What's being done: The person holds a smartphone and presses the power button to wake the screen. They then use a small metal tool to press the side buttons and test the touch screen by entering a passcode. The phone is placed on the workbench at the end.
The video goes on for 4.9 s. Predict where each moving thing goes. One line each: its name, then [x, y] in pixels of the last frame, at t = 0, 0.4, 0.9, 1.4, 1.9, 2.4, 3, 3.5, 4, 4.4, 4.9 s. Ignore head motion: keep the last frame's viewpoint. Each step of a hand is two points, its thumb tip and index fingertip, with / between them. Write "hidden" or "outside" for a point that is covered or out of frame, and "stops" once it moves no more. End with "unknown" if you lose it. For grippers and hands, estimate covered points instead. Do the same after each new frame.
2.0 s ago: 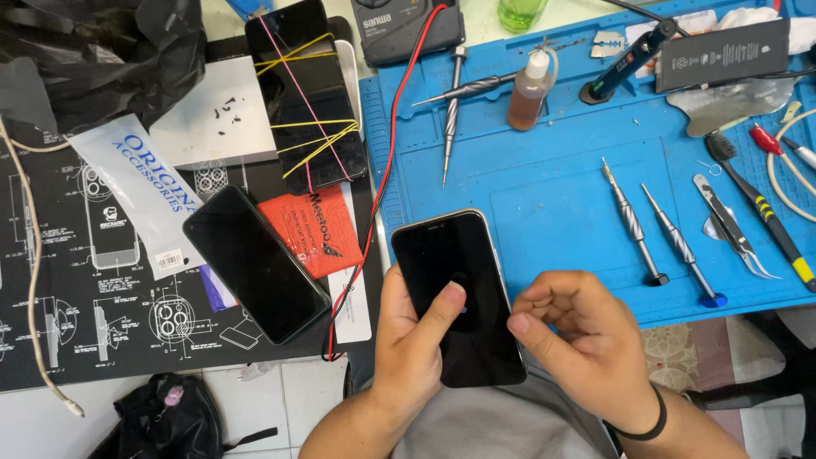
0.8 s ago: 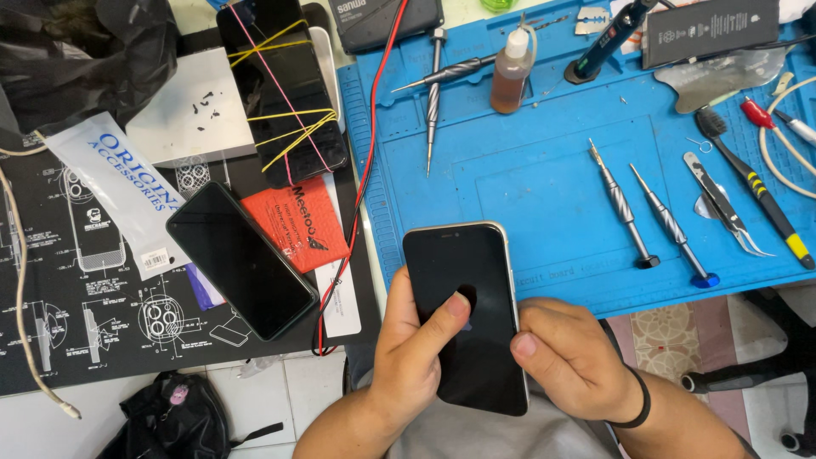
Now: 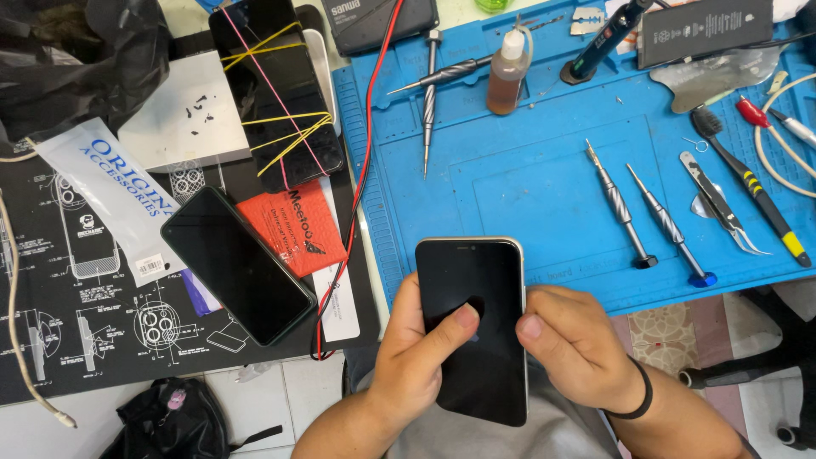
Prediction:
silver-edged iPhone: [473, 330] [482, 331] [436, 293] [444, 294] [430, 264] [524, 320] [484, 314] [474, 316] [475, 319] [467, 310] [494, 340]
left hand: [466, 313]/[463, 278] [476, 316]/[472, 279] [425, 279]/[420, 245] [434, 283]/[425, 247] [419, 271]/[388, 225] [487, 368]/[497, 325] [485, 313]/[480, 275] [475, 310]/[468, 269] [477, 317]/[470, 272] [471, 303]/[459, 257] [493, 343]/[489, 300]
right hand: [524, 322]/[541, 344] [531, 283]/[548, 311] [498, 350]/[521, 362] [509, 350]/[536, 361] [496, 326]/[492, 307] [553, 283]/[555, 258] [535, 310]/[543, 325] [527, 323]/[547, 338] [525, 324]/[544, 341] [516, 332]/[541, 348] [552, 312]/[573, 328]

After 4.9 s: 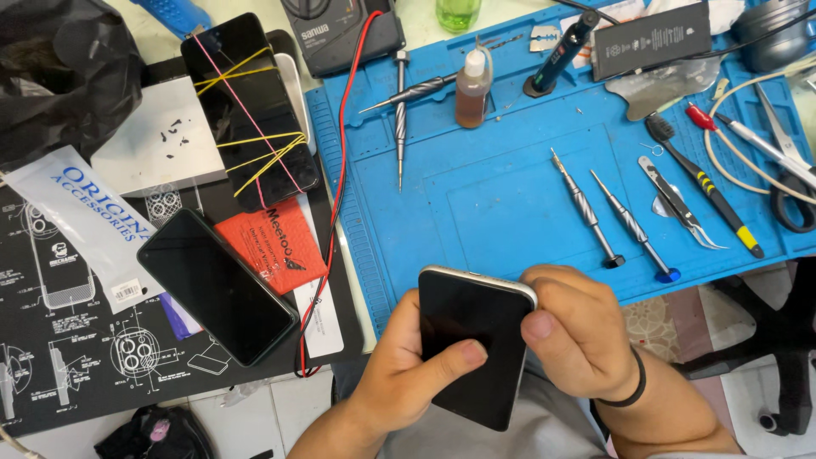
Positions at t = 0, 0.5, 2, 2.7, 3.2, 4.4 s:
silver-edged iPhone: [473, 346] [497, 357] [496, 309] [485, 283] [493, 312] [461, 306]
left hand: [473, 349]/[468, 307] [484, 384]/[487, 338] [468, 296]/[484, 248] [457, 268]/[466, 222] [469, 295]/[490, 275] [459, 279]/[444, 209]
right hand: [526, 314]/[547, 329] [551, 358]/[563, 351] [522, 359]/[558, 348] [507, 327]/[543, 313] [504, 349]/[550, 340] [484, 296]/[522, 322]

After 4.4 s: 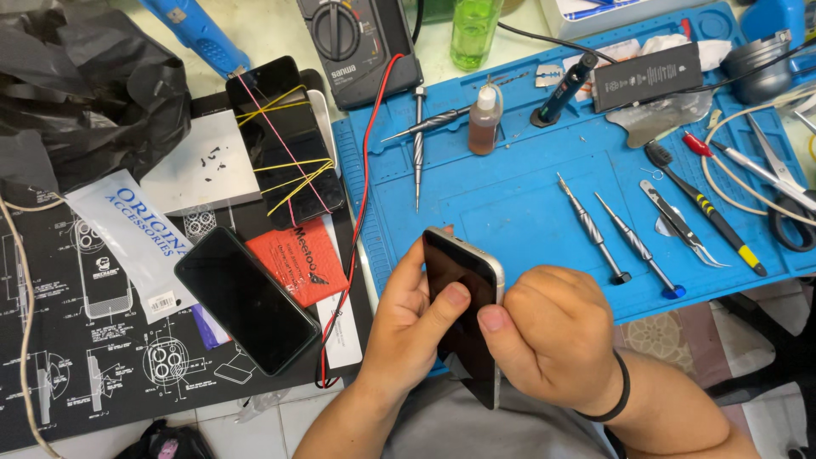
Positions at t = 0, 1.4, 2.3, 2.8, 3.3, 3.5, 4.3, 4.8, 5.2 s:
silver-edged iPhone: [464, 315] [498, 290] [428, 280] [442, 307] [453, 319] [465, 325] [402, 278] [399, 271] [400, 264]
left hand: [462, 291]/[447, 229] [495, 316]/[481, 254] [424, 261]/[400, 206] [445, 291]/[415, 218] [460, 307]/[421, 224] [473, 318]/[435, 229] [388, 261]/[356, 211] [442, 310]/[379, 229] [438, 319]/[378, 235]
right hand: [484, 302]/[519, 327] [538, 255]/[523, 245] [474, 343]/[516, 348] [477, 332]/[510, 336] [486, 287]/[519, 312] [502, 275]/[529, 300] [445, 358]/[491, 346] [464, 331]/[475, 321] [475, 322]/[478, 314]

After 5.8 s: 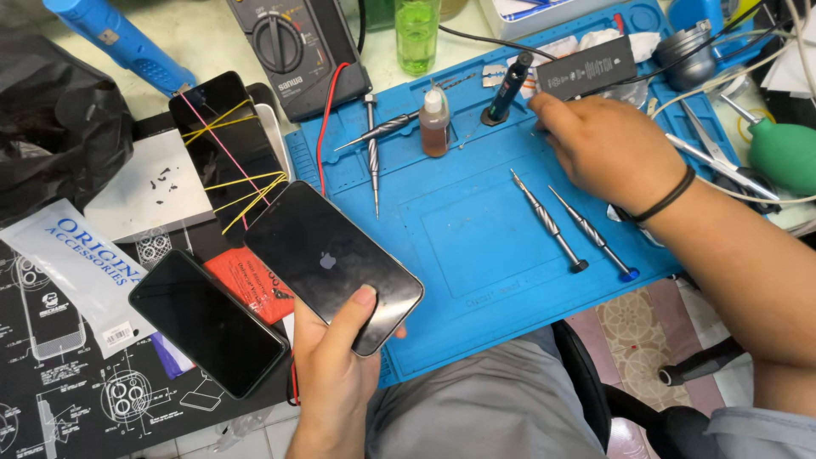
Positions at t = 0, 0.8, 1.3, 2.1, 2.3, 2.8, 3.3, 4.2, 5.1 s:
silver-edged iPhone: [334, 266] [320, 264] [350, 264] [360, 268] [356, 267] [369, 268] [351, 269] [374, 276] [382, 280]
left hand: [364, 293]/[343, 246] [376, 290]/[353, 254] [397, 281]/[346, 231] [417, 283]/[378, 241] [417, 284]/[373, 240] [409, 287]/[378, 244] [403, 283]/[366, 242] [422, 286]/[382, 249] [424, 298]/[392, 258]
right hand: [549, 133]/[532, 102] [549, 135]/[534, 100] [553, 211]/[559, 172] [469, 286]/[491, 249] [465, 289]/[488, 250] [472, 298]/[465, 285] [539, 125]/[545, 100] [480, 279]/[493, 233] [470, 291]/[464, 283]

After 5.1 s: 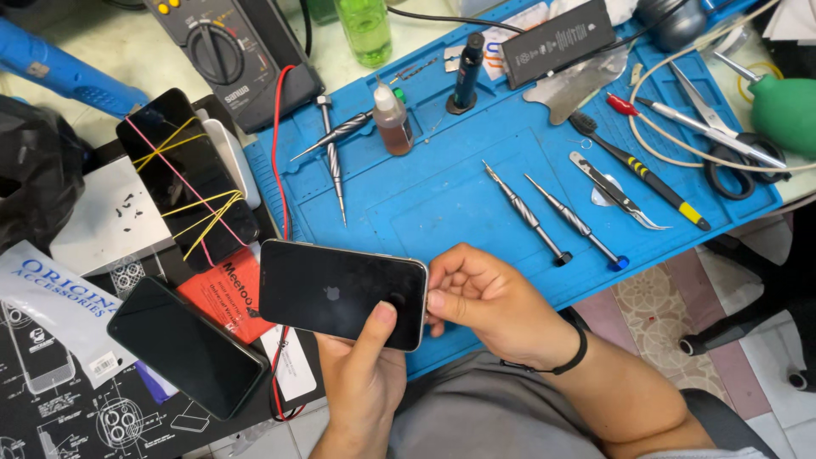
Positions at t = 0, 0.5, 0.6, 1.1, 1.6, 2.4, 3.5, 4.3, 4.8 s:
silver-capped precision screwdriver: [333, 158] [333, 158] [333, 158] [333, 158] [333, 158] [333, 158] [333, 158] [391, 180] [468, 263]
left hand: [386, 308]/[354, 268] [381, 301]/[349, 266] [383, 303]/[351, 267] [389, 303]/[372, 273] [387, 310]/[372, 278] [383, 314]/[359, 275] [386, 311]/[373, 279] stops
right hand: [435, 296]/[430, 287] [480, 308]/[470, 282] [539, 293]/[538, 269] [624, 222]/[634, 201] [413, 183]/[386, 173] [296, 106]/[284, 79] [394, 207]/[386, 191] [405, 202]/[392, 167] [462, 276]/[464, 250]

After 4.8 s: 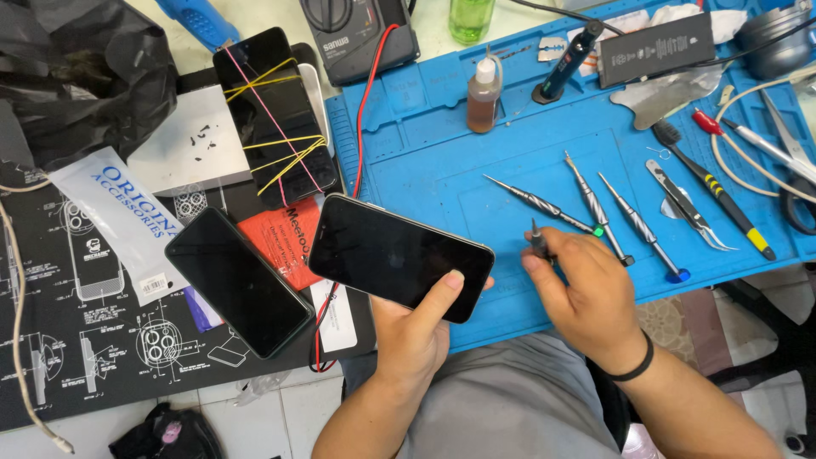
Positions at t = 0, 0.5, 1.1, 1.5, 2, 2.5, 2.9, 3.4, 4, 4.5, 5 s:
silver-capped precision screwdriver: [541, 245] [560, 302] [560, 303] [559, 304] [557, 305] [554, 311] [561, 311] [562, 308] [565, 305] [561, 300] [559, 297]
right hand: [529, 257]/[537, 231] [571, 315]/[570, 289] [562, 318]/[564, 289] [560, 323]/[564, 291] [560, 318]/[560, 293] [568, 325]/[574, 310] [571, 317]/[578, 305] [577, 316]/[583, 271] [579, 320]/[599, 260] [577, 315]/[589, 258] [583, 306]/[592, 256]

